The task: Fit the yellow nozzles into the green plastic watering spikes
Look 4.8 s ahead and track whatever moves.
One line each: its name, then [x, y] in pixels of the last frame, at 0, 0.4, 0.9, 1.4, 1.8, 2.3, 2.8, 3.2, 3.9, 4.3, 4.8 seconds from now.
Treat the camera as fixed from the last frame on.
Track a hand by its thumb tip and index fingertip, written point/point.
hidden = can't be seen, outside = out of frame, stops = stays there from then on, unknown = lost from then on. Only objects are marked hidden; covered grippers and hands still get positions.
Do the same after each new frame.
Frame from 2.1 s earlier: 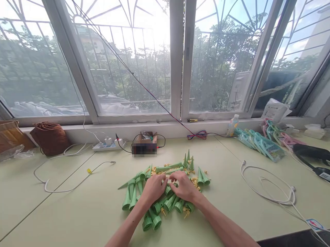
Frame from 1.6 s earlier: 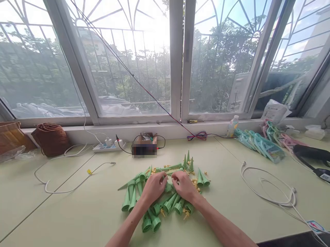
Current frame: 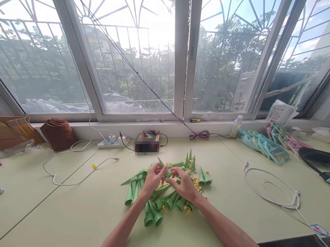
green plastic watering spike: [164, 167] [166, 166] [156, 162] [157, 162] [158, 162] [158, 163] [158, 163] [159, 163] [160, 163] [165, 165] [166, 167]
left hand: [168, 167]/[166, 171] [169, 166]/[168, 171] [162, 161]/[157, 168] [163, 162]/[158, 169] [163, 163]/[158, 170] [164, 163]/[158, 170] [164, 163]/[158, 171] [164, 163]/[159, 171] [165, 165]/[161, 171] [169, 168]/[166, 173] [170, 169]/[167, 175]
right hand: [169, 179]/[169, 172] [171, 176]/[169, 171] [168, 187]/[167, 184] [163, 197]/[164, 191] [163, 197]/[163, 192] [164, 197]/[165, 192] [165, 197]/[164, 193] [166, 193]/[165, 194] [173, 177]/[169, 175] [174, 173]/[172, 170] [175, 171]/[174, 169]

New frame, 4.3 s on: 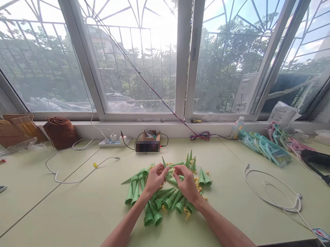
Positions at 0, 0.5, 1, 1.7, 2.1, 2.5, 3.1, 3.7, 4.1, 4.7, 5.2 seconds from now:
green plastic watering spike: [165, 165] [167, 167] [167, 167] [166, 167] [166, 166] [166, 166] [166, 166] [165, 165] [165, 165] [166, 165] [166, 172]
left hand: [169, 168]/[166, 173] [171, 169]/[167, 174] [172, 170]/[165, 176] [170, 170]/[165, 175] [169, 168]/[165, 174] [170, 168]/[165, 174] [169, 168]/[165, 174] [169, 168]/[164, 174] [168, 167]/[165, 172] [170, 170]/[166, 173] [172, 172]/[173, 172]
right hand: [174, 173]/[173, 170] [175, 172]/[174, 169] [175, 172]/[174, 169] [174, 173]/[173, 170] [175, 172]/[171, 170] [176, 171]/[171, 170] [175, 173]/[170, 171] [173, 174]/[172, 179] [173, 172]/[171, 176] [174, 172]/[175, 179] [176, 171]/[176, 178]

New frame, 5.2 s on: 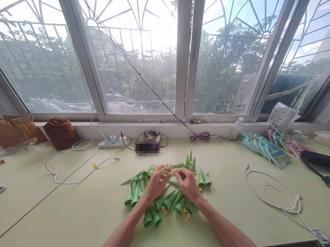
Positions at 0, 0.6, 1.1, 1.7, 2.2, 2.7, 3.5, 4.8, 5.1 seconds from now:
green plastic watering spike: [166, 173] [171, 170] [171, 176] [169, 170] [170, 168] [170, 167] [171, 170] [171, 166] [171, 167]
left hand: [172, 173]/[173, 173] [169, 166]/[171, 171] [171, 171]/[169, 168] [172, 173]/[169, 167] [171, 173]/[170, 164] [170, 170]/[169, 163] [169, 168]/[174, 170] [173, 175]/[173, 166] [172, 175]/[173, 165]

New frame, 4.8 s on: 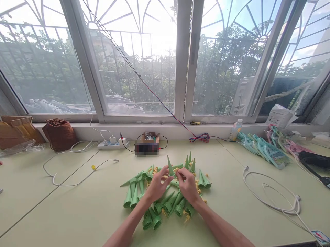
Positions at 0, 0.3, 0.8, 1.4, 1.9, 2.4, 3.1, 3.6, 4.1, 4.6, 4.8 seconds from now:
green plastic watering spike: [170, 167] [170, 169] [172, 173] [171, 175] [166, 169] [166, 171] [169, 168] [167, 173] [168, 169] stops
small yellow nozzle: [175, 172] [176, 172] [176, 171] [176, 169] [168, 166] [171, 171] [175, 168] stops
left hand: [172, 176]/[173, 167] [172, 176]/[173, 166] [168, 175]/[176, 168] [170, 172]/[171, 169] [166, 170]/[163, 164] [169, 174]/[166, 176] [166, 173]/[166, 168] [165, 169]/[170, 184] [170, 174]/[174, 172] [170, 176]/[173, 167] [170, 176]/[173, 166]
right hand: [177, 172]/[176, 178] [177, 171]/[177, 180] [176, 173]/[175, 180] [177, 171]/[175, 178] [171, 167]/[171, 174] [173, 172]/[173, 178] [176, 170]/[177, 177] [175, 173]/[175, 181] stops

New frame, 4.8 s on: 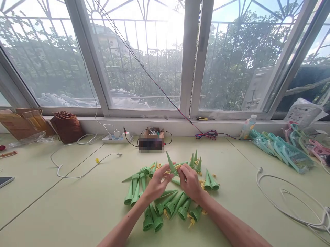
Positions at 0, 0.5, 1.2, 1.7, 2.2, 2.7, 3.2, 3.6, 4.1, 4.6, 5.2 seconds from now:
green plastic watering spike: [171, 165] [172, 168] [172, 168] [173, 175] [172, 172] [171, 171] [171, 171] [171, 172] [171, 169] stops
small yellow nozzle: [177, 167] [177, 166] [177, 165] [176, 168] [175, 168] [175, 169] [175, 169] [175, 170] [175, 168] [173, 169] [172, 171]
left hand: [174, 173]/[177, 163] [171, 172]/[176, 164] [169, 165]/[172, 169] [171, 169]/[170, 169] [172, 171]/[171, 169] [170, 173]/[172, 172] [170, 172]/[172, 171] [172, 173]/[172, 173] [172, 171]/[171, 170] [172, 169]/[171, 167] [172, 168]/[173, 163]
right hand: [180, 170]/[180, 178] [179, 169]/[179, 178] [179, 169]/[179, 176] [178, 170]/[179, 179] [177, 171]/[178, 180] [177, 172]/[178, 180] [176, 172]/[178, 181] [177, 172]/[177, 181] [177, 171]/[177, 181] [174, 173]/[174, 177] [172, 176]/[172, 178]

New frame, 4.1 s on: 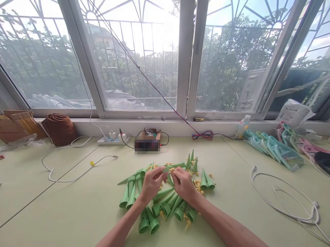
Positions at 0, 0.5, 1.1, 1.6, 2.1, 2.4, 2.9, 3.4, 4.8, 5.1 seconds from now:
green plastic watering spike: [167, 170] [166, 167] [167, 169] [165, 171] [169, 180] stops
left hand: [168, 172]/[168, 171] [168, 170]/[168, 168] [168, 169]/[169, 164] [166, 166]/[164, 165] [169, 174]/[168, 173] [166, 173]/[168, 171] [162, 181]/[165, 172] [162, 182]/[165, 173] [169, 169]/[165, 173] [167, 168]/[165, 173]
right hand: [173, 173]/[174, 182] [171, 174]/[170, 178] [168, 178]/[169, 179] [175, 171]/[174, 173] [178, 167]/[184, 179] [178, 167]/[179, 174] [178, 167]/[182, 177] [176, 169]/[181, 181] [169, 176]/[168, 173] [171, 174]/[169, 171]

